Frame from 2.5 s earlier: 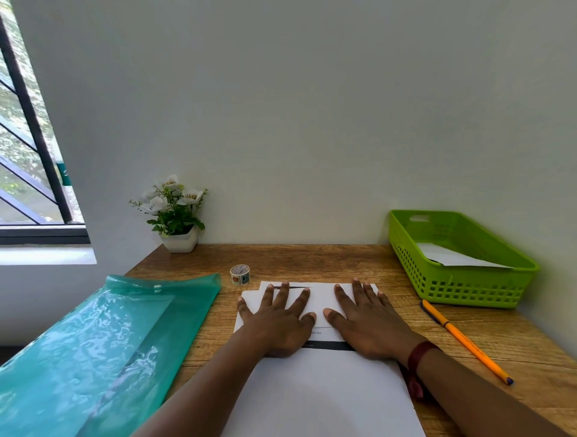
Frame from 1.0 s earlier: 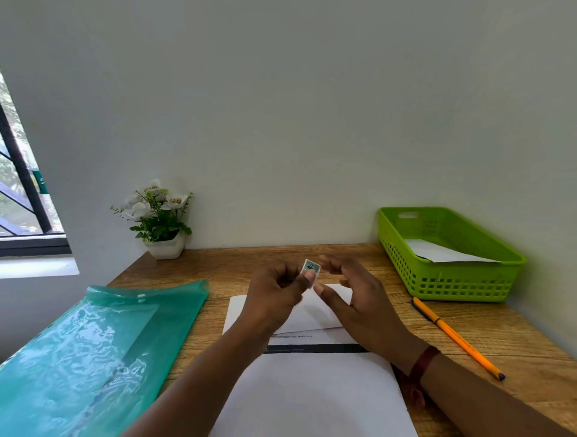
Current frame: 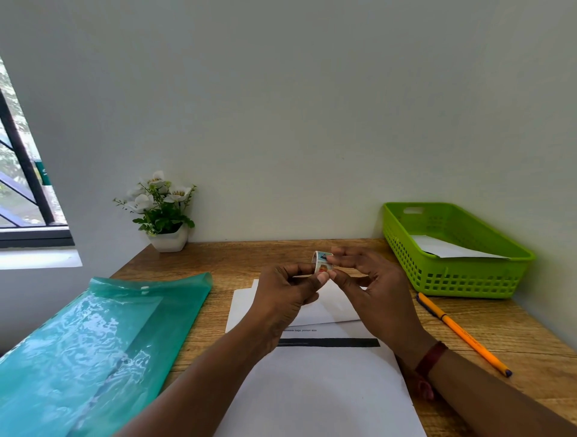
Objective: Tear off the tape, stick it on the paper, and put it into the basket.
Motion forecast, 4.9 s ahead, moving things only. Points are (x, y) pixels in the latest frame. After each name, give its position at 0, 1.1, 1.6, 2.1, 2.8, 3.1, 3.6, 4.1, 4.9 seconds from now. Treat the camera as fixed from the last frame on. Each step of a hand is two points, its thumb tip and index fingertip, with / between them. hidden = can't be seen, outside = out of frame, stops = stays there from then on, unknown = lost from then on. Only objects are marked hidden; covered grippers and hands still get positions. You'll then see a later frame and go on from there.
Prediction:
small patterned tape roll: (322, 262) (321, 265) (321, 266) (322, 266) (326, 268) (324, 268) (319, 271) (312, 272) (312, 274)
left hand: (328, 276)/(328, 266) (331, 276)/(327, 269) (331, 276)/(325, 267) (332, 274)/(327, 271) (327, 279)/(329, 278) (324, 272)/(327, 275) (316, 272)/(322, 275) (309, 267)/(313, 277) (302, 264)/(311, 277)
right hand: (332, 272)/(330, 257) (334, 268)/(332, 262) (332, 271)/(333, 270) (333, 271)/(333, 269) (337, 264)/(336, 263) (339, 261)/(337, 262) (332, 267)/(332, 263) (327, 269)/(329, 271) (329, 270)/(328, 268)

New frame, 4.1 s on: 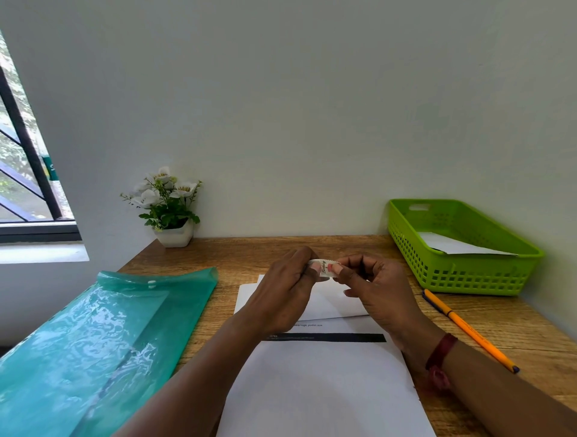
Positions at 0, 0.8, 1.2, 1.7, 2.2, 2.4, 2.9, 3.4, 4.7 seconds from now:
small patterned tape roll: (319, 268) (319, 270) (313, 265) (301, 259) (244, 252) (242, 259) (240, 262) stops
torn piece of patterned tape: hidden (332, 266) (334, 260) (336, 262) (351, 262) (364, 259) (372, 264) (372, 275) (378, 288)
left hand: (316, 262)/(320, 273) (308, 259)/(317, 273) (301, 254)/(312, 268) (289, 249)/(295, 261) (240, 256)/(240, 262) (233, 265)/(240, 269) (247, 261)/(252, 245) (353, 307)/(350, 282) (372, 302)/(374, 283)
right hand: (333, 265)/(335, 267) (336, 265)/(335, 264) (342, 259)/(341, 258) (342, 260)/(343, 257) (361, 257)/(357, 254) (376, 253)/(369, 252) (380, 254)/(371, 256) (378, 263)/(367, 267) (374, 276)/(363, 281)

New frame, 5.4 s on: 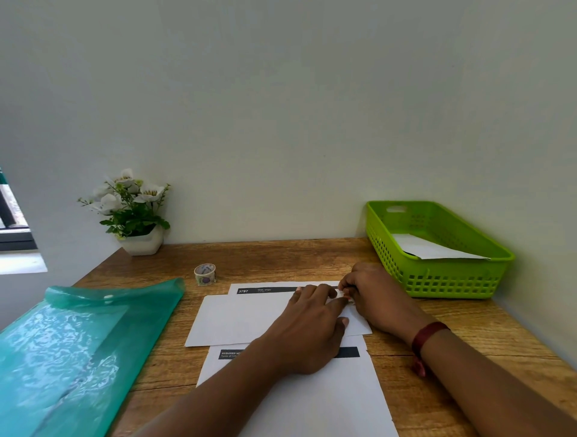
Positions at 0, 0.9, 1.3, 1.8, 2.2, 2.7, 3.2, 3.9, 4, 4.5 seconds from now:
torn piece of patterned tape: (347, 298) (348, 298) (348, 297) (348, 299) (346, 298) (343, 296) (338, 292) (345, 270) (328, 248) (312, 196)
plain white envelope: (272, 316) (272, 316) (272, 316) (272, 316) (272, 316) (258, 319) (262, 323) (280, 303) (279, 288) (298, 259)
left hand: (347, 317)/(347, 291) (346, 317)/(347, 291) (346, 317)/(346, 296) (347, 318)/(348, 302) (238, 258)/(232, 265) (226, 278)/(220, 282) (240, 270)/(208, 294) (261, 264)/(232, 287) (254, 252)/(230, 280) (255, 237)/(268, 260)
right hand: (350, 289)/(335, 285) (354, 284)/(344, 283) (361, 291)/(347, 293) (366, 294)/(349, 302) (337, 291)/(322, 290) (286, 341)/(277, 318) (286, 339)/(275, 317) (290, 318)/(282, 308) (294, 305)/(290, 301) (304, 279)/(301, 288)

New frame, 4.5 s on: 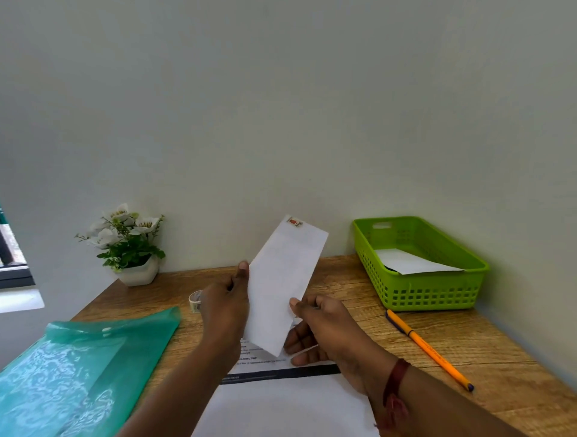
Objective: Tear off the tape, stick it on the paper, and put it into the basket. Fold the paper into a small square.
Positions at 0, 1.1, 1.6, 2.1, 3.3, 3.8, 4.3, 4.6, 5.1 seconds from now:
torn piece of patterned tape: (294, 222) (325, 181) (375, 209) hidden hidden hidden hidden hidden hidden
plain white envelope: (282, 282) (348, 233) (408, 234) (414, 252) (412, 264) stops
left hand: (243, 263)/(257, 284) (328, 244)/(325, 249) (388, 232)/(385, 251) (399, 243)/(387, 257) (286, 273)/(284, 278) (249, 303)/(244, 292) (261, 328)/(253, 293) (263, 333)/(251, 293) (264, 333)/(248, 297)
right hand: (291, 300)/(289, 309) (377, 227)/(373, 238) (431, 224)/(439, 231) (434, 241)/(447, 245) (327, 287)/(324, 274) (313, 312)/(314, 300) (307, 332)/(309, 291) stops

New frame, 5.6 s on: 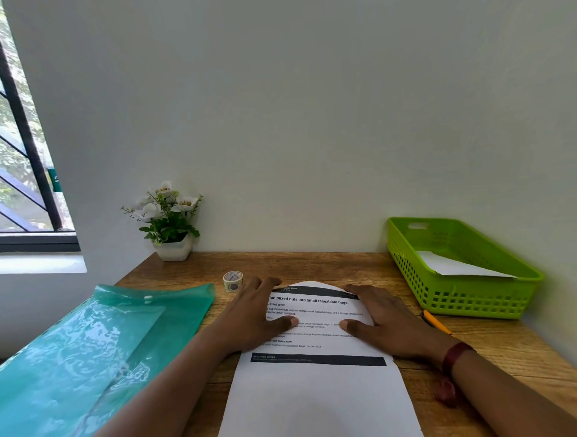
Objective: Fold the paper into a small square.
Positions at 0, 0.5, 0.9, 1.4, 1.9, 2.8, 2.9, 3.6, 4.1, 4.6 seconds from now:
printed paper sheet with black bars: (318, 368) (321, 370) (321, 364) (326, 370) (328, 372) (318, 382) (318, 381) (321, 377) (321, 374) (318, 362)
left hand: (298, 319)/(283, 278) (295, 316)/(284, 267) (281, 296)/(283, 264) (279, 302)/(287, 296) (297, 329)/(298, 299) (296, 325)/(283, 294) (295, 324)/(280, 294) (300, 326)/(283, 295) (304, 324)/(287, 280) (292, 304)/(285, 272)
right hand: (342, 320)/(341, 283) (343, 316)/(344, 270) (357, 294)/(349, 275) (358, 308)/(347, 306) (332, 339)/(326, 300) (331, 339)/(326, 302) (334, 335)/(329, 301) (335, 327)/(330, 291) (337, 323)/(337, 269) (346, 306)/(343, 264)

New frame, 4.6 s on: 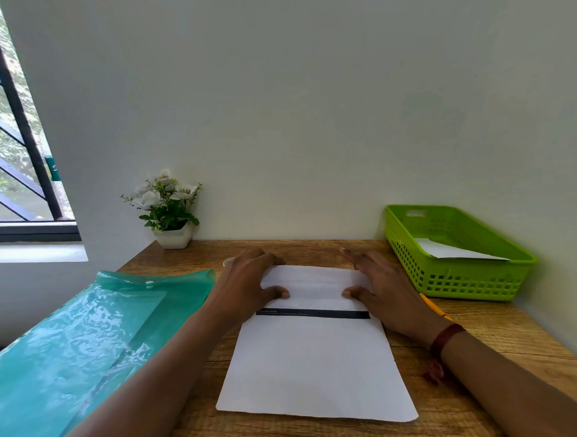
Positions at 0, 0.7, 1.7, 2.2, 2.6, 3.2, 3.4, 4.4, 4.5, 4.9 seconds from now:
printed paper sheet with black bars: (315, 337) (311, 326) (311, 331) (316, 327) (316, 326) (315, 324) (314, 317) (313, 304) stops
left hand: (291, 288)/(283, 257) (281, 287)/(284, 284) (310, 320)/(302, 286) (294, 313)/(286, 281) (295, 316)/(282, 281) (298, 319)/(283, 274) (297, 313)/(284, 269) (285, 295)/(285, 288) (284, 302)/(287, 294) (306, 324)/(304, 289)
right hand: (343, 289)/(340, 249) (344, 292)/(334, 285) (317, 335)/(311, 292) (335, 316)/(328, 287) (334, 315)/(329, 280) (334, 316)/(331, 270) (333, 313)/(332, 263) (344, 294)/(337, 289) (341, 302)/(334, 297) (323, 326)/(321, 289)

